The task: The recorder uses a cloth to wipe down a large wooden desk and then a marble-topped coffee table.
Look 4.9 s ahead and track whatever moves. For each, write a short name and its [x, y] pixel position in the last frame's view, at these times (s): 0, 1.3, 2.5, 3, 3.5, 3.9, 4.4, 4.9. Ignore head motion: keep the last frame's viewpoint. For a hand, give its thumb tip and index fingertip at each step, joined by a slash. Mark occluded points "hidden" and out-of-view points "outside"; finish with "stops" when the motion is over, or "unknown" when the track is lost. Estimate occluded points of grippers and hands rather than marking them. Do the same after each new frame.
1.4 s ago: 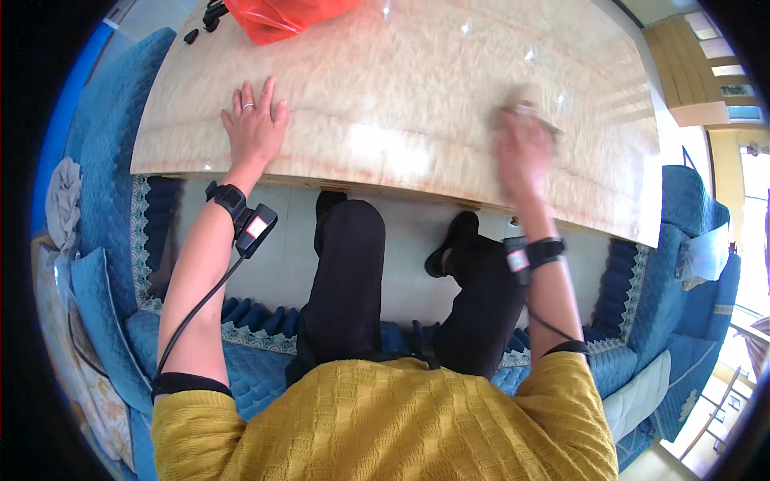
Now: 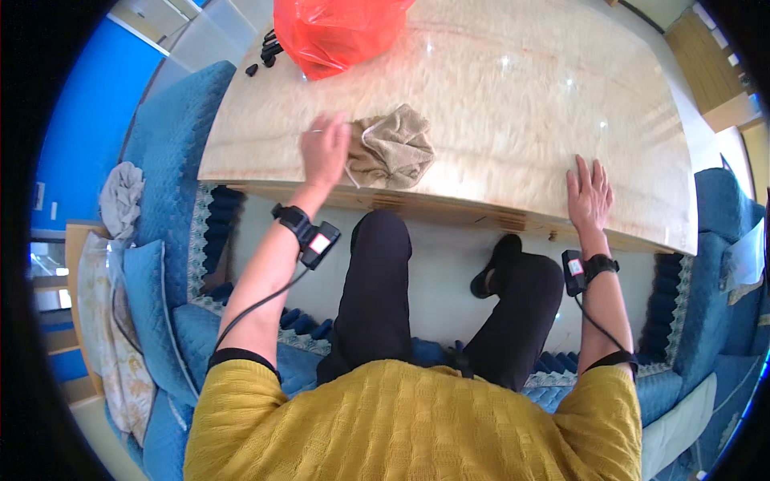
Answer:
beige cleaning cloth: [390, 147] [457, 159] [396, 145] [409, 164] [418, 138] [418, 138] [448, 130] [573, 169]
left hand: [347, 130]/[346, 111] [464, 193]/[488, 164] [430, 172]/[429, 138] [407, 162]/[412, 148] [318, 132]/[305, 111] [332, 136]/[319, 112] [324, 136]/[311, 113] [320, 133]/[306, 112]

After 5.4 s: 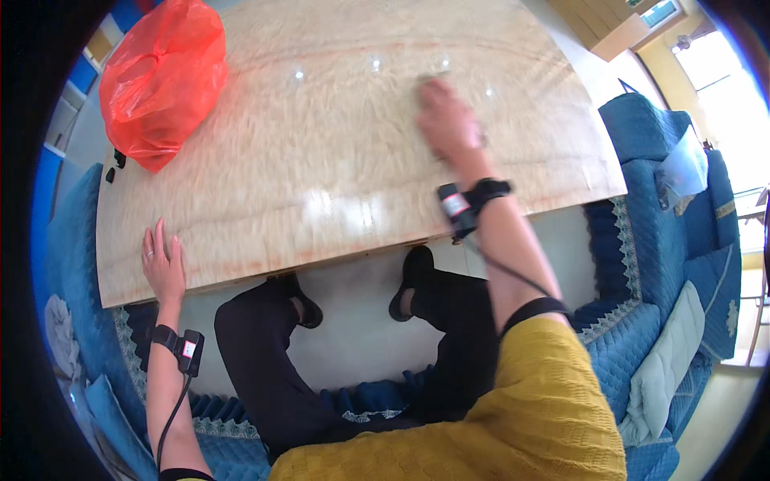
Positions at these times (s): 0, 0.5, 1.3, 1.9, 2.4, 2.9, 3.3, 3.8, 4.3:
beige cleaning cloth: [445, 111] [564, 166] [297, 211] [400, 147] [474, 95] [273, 213] [503, 171] [515, 132] [500, 269]
left hand: [172, 239]/[159, 220] [179, 227]/[161, 209] [190, 221]/[170, 205] [188, 225]/[168, 208] [198, 219]/[176, 200] [180, 235]/[162, 216] [179, 222]/[164, 206] [164, 253]/[154, 232] [314, 268]/[321, 251]
right hand: [430, 112]/[427, 93] [551, 160]/[563, 145] [316, 173]/[307, 149] [400, 155]/[397, 127] [458, 94]/[477, 78] [272, 238]/[260, 200] [470, 166]/[491, 146] [493, 140]/[506, 123] [478, 256]/[474, 256]

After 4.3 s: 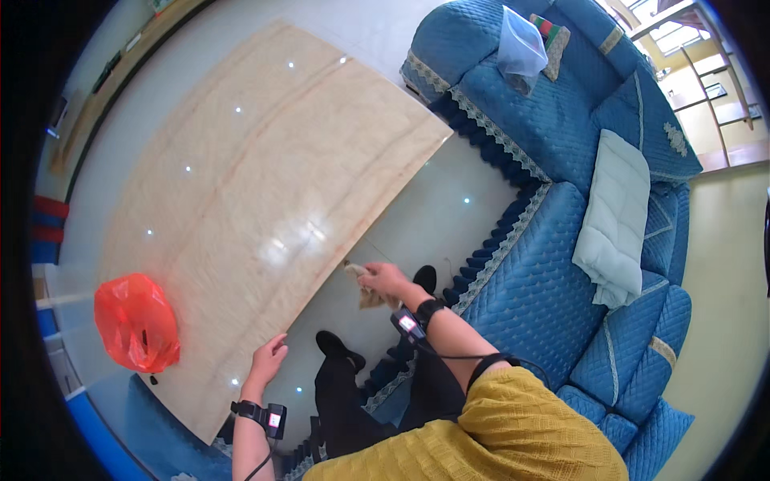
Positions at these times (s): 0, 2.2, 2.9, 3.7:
beige cleaning cloth: [371, 286] [442, 35] [480, 35] [442, 17]
left hand: [283, 351]/[280, 337] [287, 134]/[287, 138] outside outside
right hand: [358, 281]/[361, 274] [446, 26]/[441, 34] [493, 33]/[482, 34] [456, 24]/[450, 23]

